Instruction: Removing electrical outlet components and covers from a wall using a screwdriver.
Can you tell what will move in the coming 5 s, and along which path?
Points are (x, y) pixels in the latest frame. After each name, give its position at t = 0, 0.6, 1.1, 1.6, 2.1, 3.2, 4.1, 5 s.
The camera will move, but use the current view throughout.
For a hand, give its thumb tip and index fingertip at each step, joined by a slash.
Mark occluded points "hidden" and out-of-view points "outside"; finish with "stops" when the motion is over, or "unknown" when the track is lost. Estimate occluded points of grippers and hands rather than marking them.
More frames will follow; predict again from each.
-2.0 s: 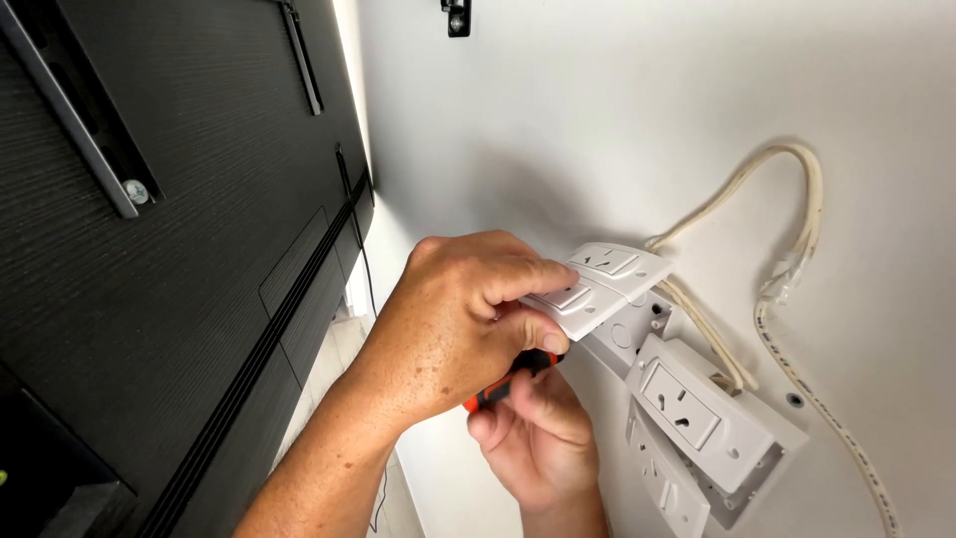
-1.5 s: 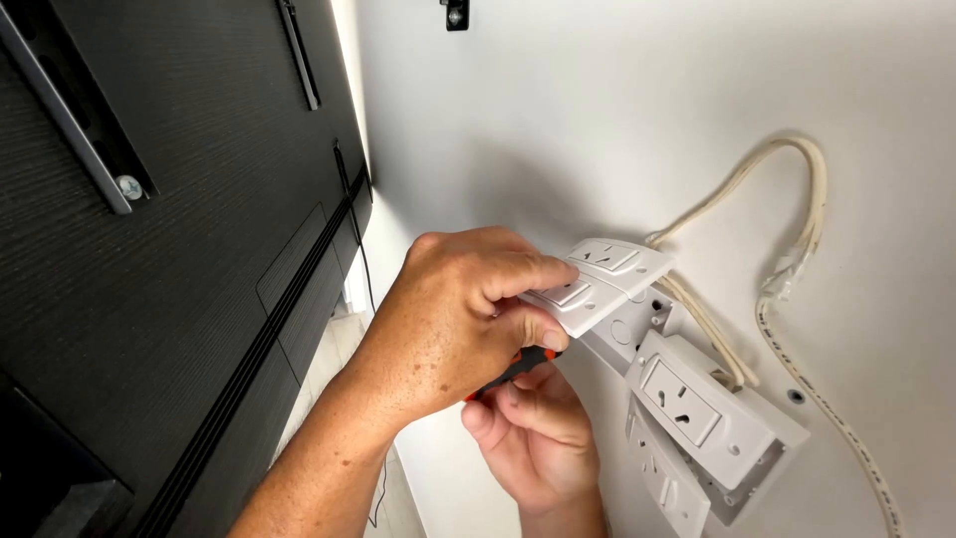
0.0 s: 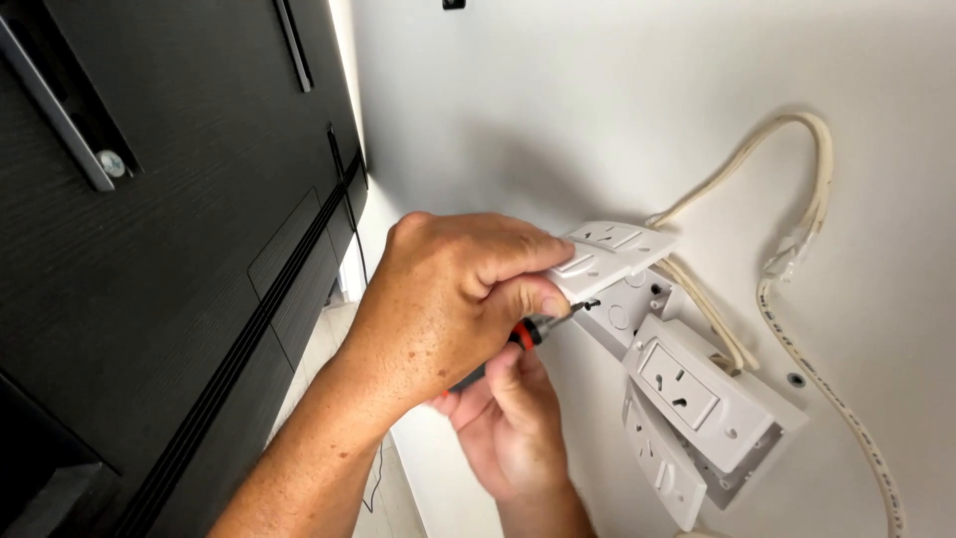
left hand: (568, 280)/(576, 255) (558, 283)/(566, 260) (555, 286)/(559, 264) (559, 291)/(561, 269) (559, 291)/(561, 269) (556, 291)/(557, 283) (565, 301)/(558, 284) (568, 295)/(571, 276)
right hand: (505, 356)/(471, 323) (467, 332)/(477, 314) (487, 347)/(490, 366) (489, 346)/(475, 309) (505, 349)/(501, 286) (519, 322)/(492, 284) (493, 337)/(500, 268) (504, 352)/(492, 345)

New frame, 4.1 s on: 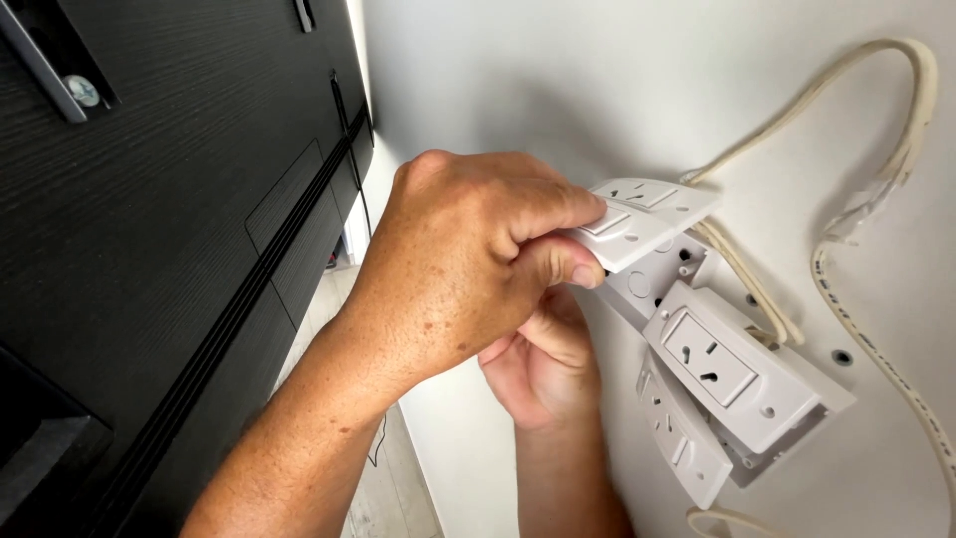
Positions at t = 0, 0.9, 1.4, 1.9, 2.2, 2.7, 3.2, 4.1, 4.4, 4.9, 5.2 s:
black and orange screwdriver: hidden hidden (556, 290) (554, 292) (560, 282) (561, 282) (559, 285) (548, 315) (544, 326) (567, 324) (570, 321)
white double outlet cover plate: (638, 220) (644, 220) (634, 240) (632, 250) (626, 245) (625, 242) (626, 240) (631, 227) (623, 221) stops
left hand: (602, 254)/(596, 235) (605, 248)/(610, 226) (592, 262)/(601, 256) (580, 265)/(511, 283) (575, 262)/(515, 289) (577, 261)/(513, 284) (571, 255)/(513, 283) (581, 256)/(528, 277) (577, 254)/(522, 278) (584, 252)/(512, 272) (581, 252)/(521, 273)
right hand: (515, 295)/(524, 221) (528, 310)/(515, 302) (514, 330)/(519, 294) (524, 323)/(528, 277) (537, 305)/(540, 261) (521, 316)/(529, 256) (528, 310)/(520, 260) (531, 321)/(524, 258) (535, 350)/(502, 331) (571, 346)/(528, 320) (571, 342)/(528, 313)

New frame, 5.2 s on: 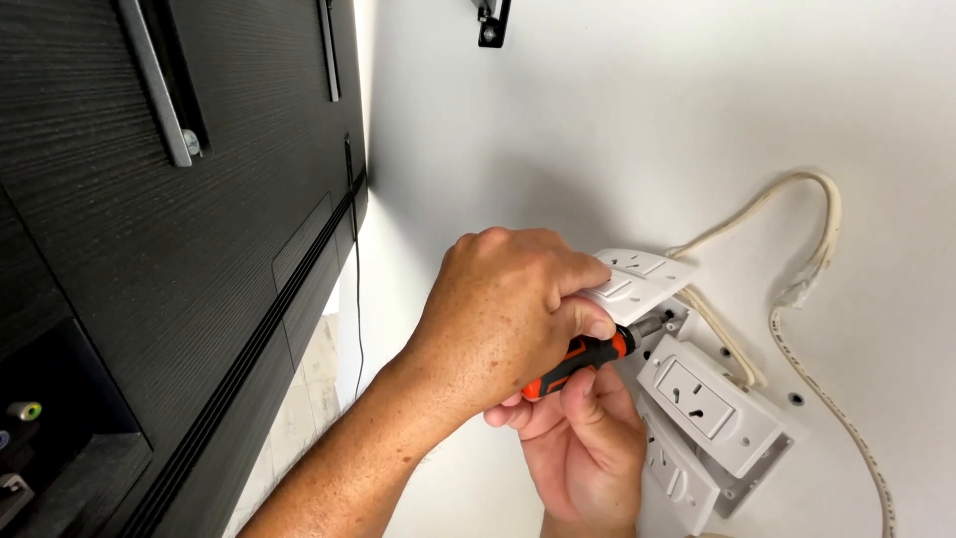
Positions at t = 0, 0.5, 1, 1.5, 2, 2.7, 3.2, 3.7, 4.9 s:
right hand: (585, 378)/(548, 353) (583, 373)/(540, 369) (585, 376)/(543, 348) (587, 379)/(566, 349) (614, 368)/(552, 346) (588, 382)/(560, 348) (567, 384)/(546, 350) (597, 390)/(548, 360) (608, 391)/(563, 346)

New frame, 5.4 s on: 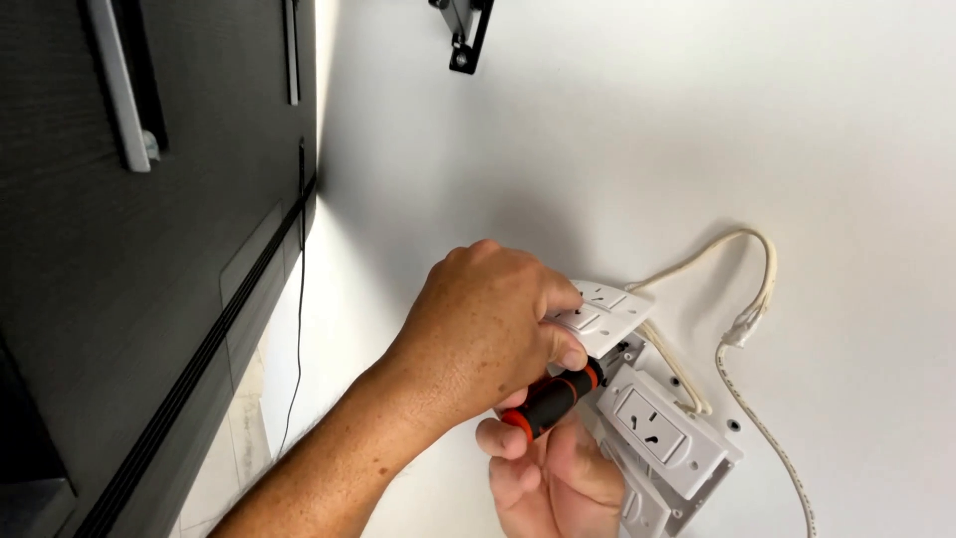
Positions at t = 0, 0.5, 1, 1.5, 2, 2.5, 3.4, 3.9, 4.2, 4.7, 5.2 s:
black and orange screwdriver: (554, 398) (546, 391) (543, 396) (541, 398) (503, 420) hidden hidden hidden hidden (552, 413) (554, 406)
white double outlet cover plate: (599, 312) (604, 317) (602, 314) (601, 313) (586, 316) (595, 341) (580, 345) (570, 347) (584, 330) (590, 326) (600, 324)
left hand: (555, 347)/(512, 334) (572, 356)/(517, 341) (572, 351)/(517, 337) (575, 348)/(516, 335) (570, 348)/(510, 343) (579, 357)/(542, 341) (485, 440)/(471, 351) (537, 365)/(506, 346) (548, 370)/(527, 380) (573, 349)/(534, 377) (582, 353)/(566, 358)
right hand: (559, 431)/(540, 371) (545, 415)/(530, 379) (571, 406)/(520, 375) (558, 424)/(523, 385) (507, 438)/(474, 434) (498, 459)/(455, 471) (507, 451)/(486, 426) (515, 451)/(523, 394) (514, 450)/(506, 406) (552, 437)/(517, 407) (524, 438)/(495, 478)

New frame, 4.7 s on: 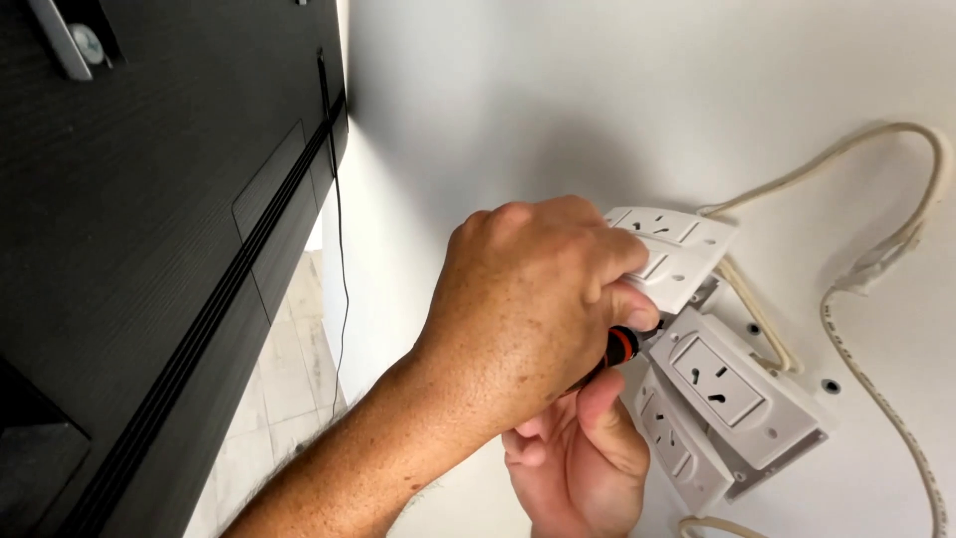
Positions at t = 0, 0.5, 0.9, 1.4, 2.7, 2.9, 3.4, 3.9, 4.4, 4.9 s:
black and orange screwdriver: (605, 356) (608, 349) (587, 370) (585, 371) (579, 373) (586, 361) (595, 353) (578, 375) stops
white double outlet cover plate: (662, 254) (675, 252) stops
left hand: (636, 283)/(585, 318) (649, 288)/(627, 294) (630, 287)/(595, 312) (647, 288)/(597, 306) (649, 292)/(607, 314) (646, 291)/(603, 314) (648, 295)/(606, 313) (654, 298)/(608, 310) (649, 296)/(616, 304) (652, 298)/(618, 306)
right hand: (604, 382)/(564, 348) (571, 384)/(537, 425) (605, 381)/(538, 362) (593, 393)/(548, 380) (590, 389)/(527, 370) (550, 398)/(526, 374) (558, 395)/(520, 375) (570, 403)/(526, 372) (600, 414)/(521, 379) (581, 420)/(542, 387)

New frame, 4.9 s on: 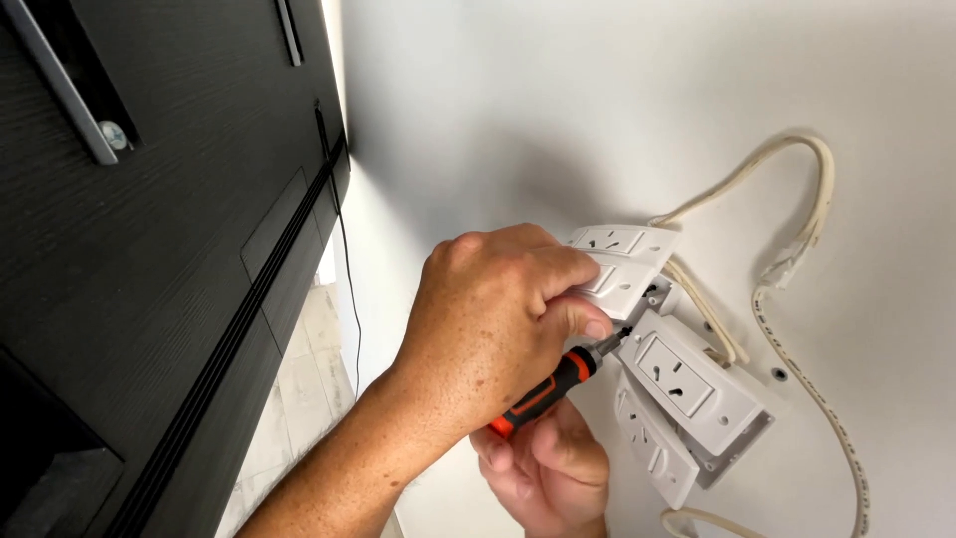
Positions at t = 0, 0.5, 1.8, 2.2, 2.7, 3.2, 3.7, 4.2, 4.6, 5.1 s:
black and orange screwdriver: (548, 389) (547, 394) (546, 398) (557, 407) (563, 406) (550, 401) (544, 393) (544, 385) (544, 392) (558, 412)
left hand: (596, 305)/(563, 314) (591, 304)/(556, 317) (600, 304)/(557, 318) (597, 303)/(545, 320) (600, 305)/(549, 320) (603, 307)/(548, 320) (600, 308)/(544, 322) (598, 313)/(555, 323) (598, 312)/(550, 323) (594, 312)/(546, 322)
right hand: (551, 423)/(514, 395) (548, 429)/(514, 404) (563, 416)/(497, 394) (597, 433)/(500, 423) (606, 428)/(512, 408) (570, 424)/(507, 393) (549, 422)/(517, 390) (548, 417)/(508, 391) (548, 426)/(510, 394) (584, 420)/(518, 412)

